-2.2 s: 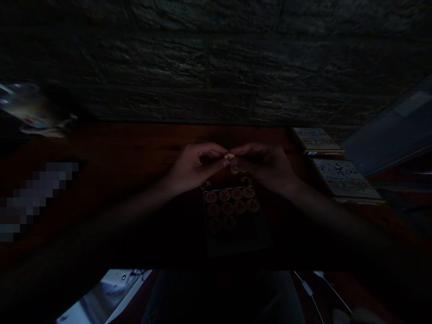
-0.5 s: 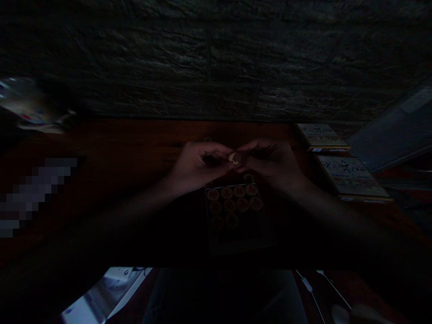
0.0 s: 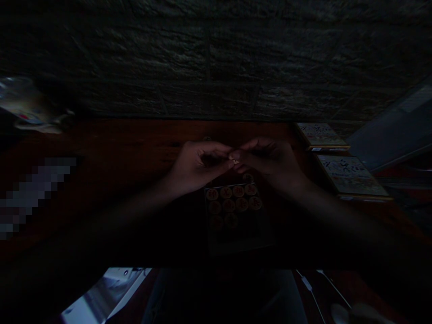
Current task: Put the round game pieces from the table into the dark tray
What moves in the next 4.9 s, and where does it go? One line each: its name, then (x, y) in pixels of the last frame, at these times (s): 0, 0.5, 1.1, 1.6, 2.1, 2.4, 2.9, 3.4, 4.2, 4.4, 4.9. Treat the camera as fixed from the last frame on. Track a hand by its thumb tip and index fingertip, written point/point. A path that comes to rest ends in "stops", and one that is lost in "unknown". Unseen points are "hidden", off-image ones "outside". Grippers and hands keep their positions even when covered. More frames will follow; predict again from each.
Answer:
left hand: (237, 164)/(239, 157) (235, 155)/(235, 156) (237, 165)/(234, 157) (235, 156)/(236, 152) (237, 167)/(239, 156) (235, 167)/(239, 155) (237, 156)/(237, 149) (241, 166)/(241, 152) (235, 148)/(239, 143) (233, 148)/(236, 149) (234, 152)/(234, 151)
right hand: (232, 157)/(238, 154) (230, 163)/(235, 156) (230, 161)/(233, 154) (230, 159)/(235, 157) (230, 156)/(234, 161) (228, 161)/(232, 160) (226, 167)/(233, 155) (231, 156)/(237, 160) (231, 161)/(233, 151) (231, 163)/(236, 154) (233, 159)/(232, 147)

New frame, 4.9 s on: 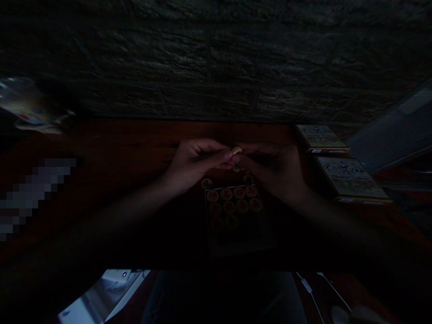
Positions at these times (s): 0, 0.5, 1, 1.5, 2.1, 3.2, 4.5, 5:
left hand: (235, 154)/(235, 153) (236, 154)/(233, 149) (233, 148)/(235, 152) (236, 152)/(238, 154) (237, 157)/(237, 146) (237, 156)/(234, 146) (238, 161)/(235, 144) (238, 164)/(236, 146)
right hand: (233, 160)/(233, 149) (232, 165)/(224, 149) (234, 166)/(227, 150) (230, 169)/(230, 154) stops

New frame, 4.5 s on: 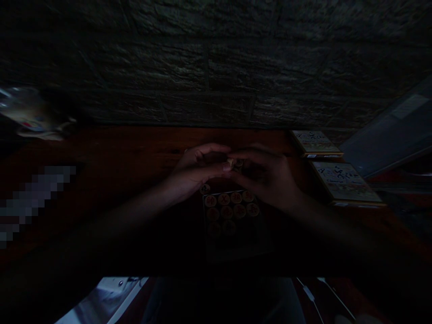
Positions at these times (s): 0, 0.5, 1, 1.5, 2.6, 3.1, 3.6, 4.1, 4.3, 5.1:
left hand: (235, 167)/(232, 150) (235, 170)/(233, 152) (232, 160)/(232, 150) (234, 167)/(235, 150) (236, 168)/(237, 154) (232, 159)/(231, 150) stops
right hand: (228, 175)/(227, 160) (228, 175)/(228, 161) (230, 170)/(227, 156) (229, 164)/(233, 157) (229, 169)/(234, 163) (227, 173)/(229, 152) (229, 172)/(229, 158) stops

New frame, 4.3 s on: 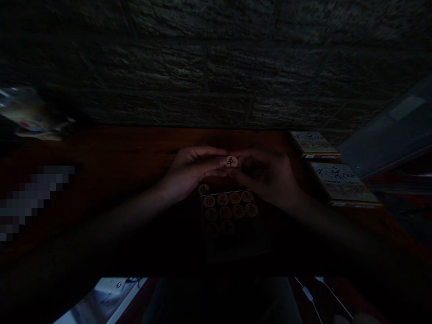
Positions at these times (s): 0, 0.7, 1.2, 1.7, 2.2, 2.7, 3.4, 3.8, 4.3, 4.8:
round wooden chess piece with black character: (232, 161) (231, 164) (250, 163) (242, 226) hidden hidden (241, 227) stops
left hand: (229, 161)/(230, 154) (232, 162)/(228, 156) (229, 161)/(231, 166) (234, 176)/(239, 181) (232, 176)/(238, 181) (233, 177)/(237, 181) (224, 159)/(228, 164) (213, 152)/(217, 155) (214, 156)/(217, 159) (196, 142)/(203, 142)
right hand: (229, 173)/(229, 161) (232, 173)/(228, 163) (253, 178)/(248, 163) (257, 234)/(240, 227) (259, 235)/(238, 232) unknown

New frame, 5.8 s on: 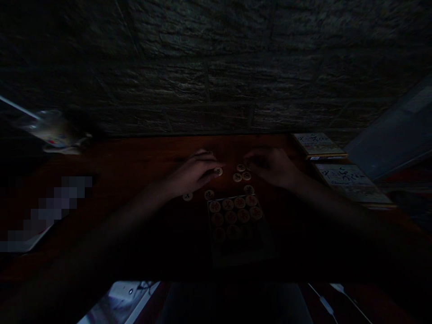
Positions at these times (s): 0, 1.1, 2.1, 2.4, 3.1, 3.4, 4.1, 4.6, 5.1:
round wooden chess piece with black character: (217, 171) (190, 130) (238, 166) (264, 144) (260, 141) stops
left hand: (219, 174)/(227, 170) (192, 130)/(190, 128) (224, 153)/(225, 151) (199, 134)/(201, 136) (199, 138)/(202, 138) (197, 137)/(200, 138) (191, 136)/(196, 138) (192, 136)/(197, 138) (186, 133)/(192, 136)
right hand: (247, 163)/(242, 163) (242, 160)/(241, 167) (234, 166)/(238, 166) (258, 131)/(262, 149) (257, 137)/(258, 141) (260, 130)/(261, 144) (259, 138)/(259, 140) (255, 135)/(256, 144) (259, 137)/(259, 143)

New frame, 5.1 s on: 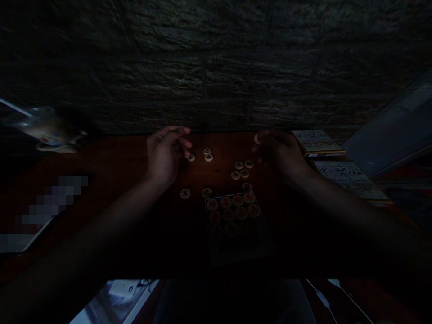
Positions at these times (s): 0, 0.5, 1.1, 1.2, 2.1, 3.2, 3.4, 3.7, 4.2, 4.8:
round wooden chess piece with black character: (259, 139) (257, 138) (255, 142) (255, 142) (252, 142) (251, 143) stops
left hand: (183, 130)/(188, 133) (184, 131)/(190, 134) (185, 133)/(191, 135) (185, 133)/(191, 134) (186, 134)/(192, 136) (188, 135)/(192, 137) (188, 134)/(193, 137) (189, 135)/(194, 137) stops
right hand: (257, 134)/(257, 140) (254, 137)/(255, 140) (251, 137)/(253, 143) (252, 138)/(252, 143) (250, 139)/(250, 143) (247, 143)/(247, 141) (247, 141)/(247, 143) (249, 139)/(250, 145) (251, 144)/(251, 143) (250, 146)/(249, 144)

